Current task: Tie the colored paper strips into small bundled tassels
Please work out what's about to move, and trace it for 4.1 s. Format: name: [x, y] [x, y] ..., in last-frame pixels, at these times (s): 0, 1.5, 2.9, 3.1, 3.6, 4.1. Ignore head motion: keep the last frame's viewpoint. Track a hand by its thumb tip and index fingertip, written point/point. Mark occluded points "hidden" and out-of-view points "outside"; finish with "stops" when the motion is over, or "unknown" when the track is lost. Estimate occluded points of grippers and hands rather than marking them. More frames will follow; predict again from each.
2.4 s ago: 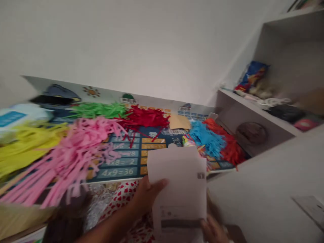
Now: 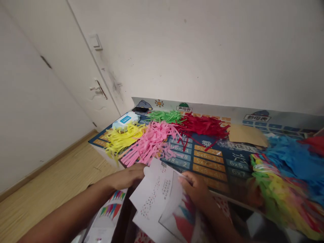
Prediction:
white printed cardboard package: [167, 206] [180, 190] [189, 222] [191, 219] [191, 215] [186, 213]
left hand: [153, 178]/[147, 181] [187, 171]/[177, 177] [197, 236]/outside [208, 240]/outside unknown
right hand: [180, 177]/[180, 182] [186, 185]/[183, 178] outside/[192, 211] [201, 241]/[195, 213] [201, 234]/[199, 206] [198, 223]/[191, 216]

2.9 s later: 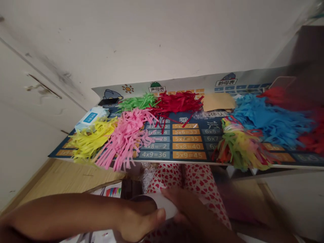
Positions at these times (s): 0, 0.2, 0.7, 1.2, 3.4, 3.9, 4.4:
white printed cardboard package: [163, 206] [164, 204] [163, 200] [160, 199] [174, 183] [160, 202] [161, 181]
left hand: [166, 221]/[152, 242] [174, 222]/[150, 233] unknown
right hand: [175, 225]/[166, 194] [176, 218]/[170, 194] [175, 212]/[171, 189] [172, 204]/[168, 197] unknown

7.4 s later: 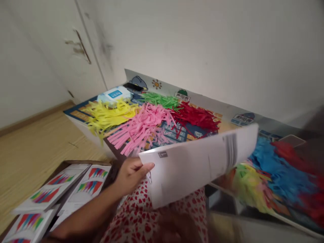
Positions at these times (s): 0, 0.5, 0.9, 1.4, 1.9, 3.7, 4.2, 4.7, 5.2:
white printed cardboard package: [200, 164] [184, 200] [194, 195] [190, 189] [191, 188] hidden hidden hidden [184, 198]
tan sticker sheet: [233, 130] [233, 130] [233, 130] [233, 130] [233, 130] [231, 128] [250, 118] [223, 133] [173, 165]
left hand: [155, 166]/[154, 173] [182, 176]/[186, 176] [188, 173]/[187, 181] [177, 160]/[181, 169] [182, 164]/[186, 167] unknown
right hand: [175, 201]/[171, 200] [203, 168]/[195, 170] unknown

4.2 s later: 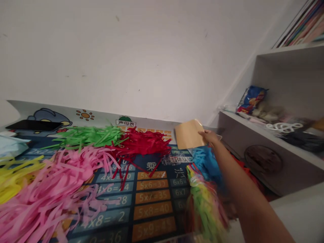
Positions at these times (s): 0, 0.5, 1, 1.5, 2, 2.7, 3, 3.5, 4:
tan sticker sheet: [190, 134] [169, 172] outside outside outside [144, 227] [143, 214] stops
right hand: [197, 131]/[197, 132] [181, 167]/[179, 166] outside outside outside/[133, 215] outside/[148, 228] outside outside outside

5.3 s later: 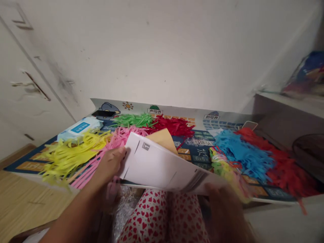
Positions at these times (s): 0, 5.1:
white printed cardboard package: [170, 170] [186, 182]
right hand: [209, 185]/[207, 180] [190, 199]/[192, 181]

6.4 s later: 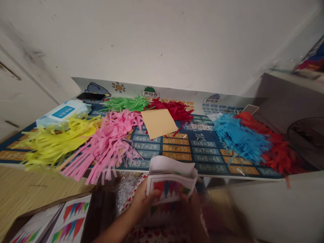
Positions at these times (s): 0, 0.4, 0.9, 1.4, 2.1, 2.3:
left hand: [160, 190]/[161, 178] [160, 180]/[161, 174] [159, 176]/[154, 167] [157, 178]/[158, 173] [156, 170]/[161, 168] [156, 170]/[159, 167]
right hand: [181, 192]/[178, 186] [185, 183]/[184, 179] [191, 181]/[194, 171] [192, 184]/[195, 177] [191, 182]/[188, 173] [191, 181]/[189, 170]

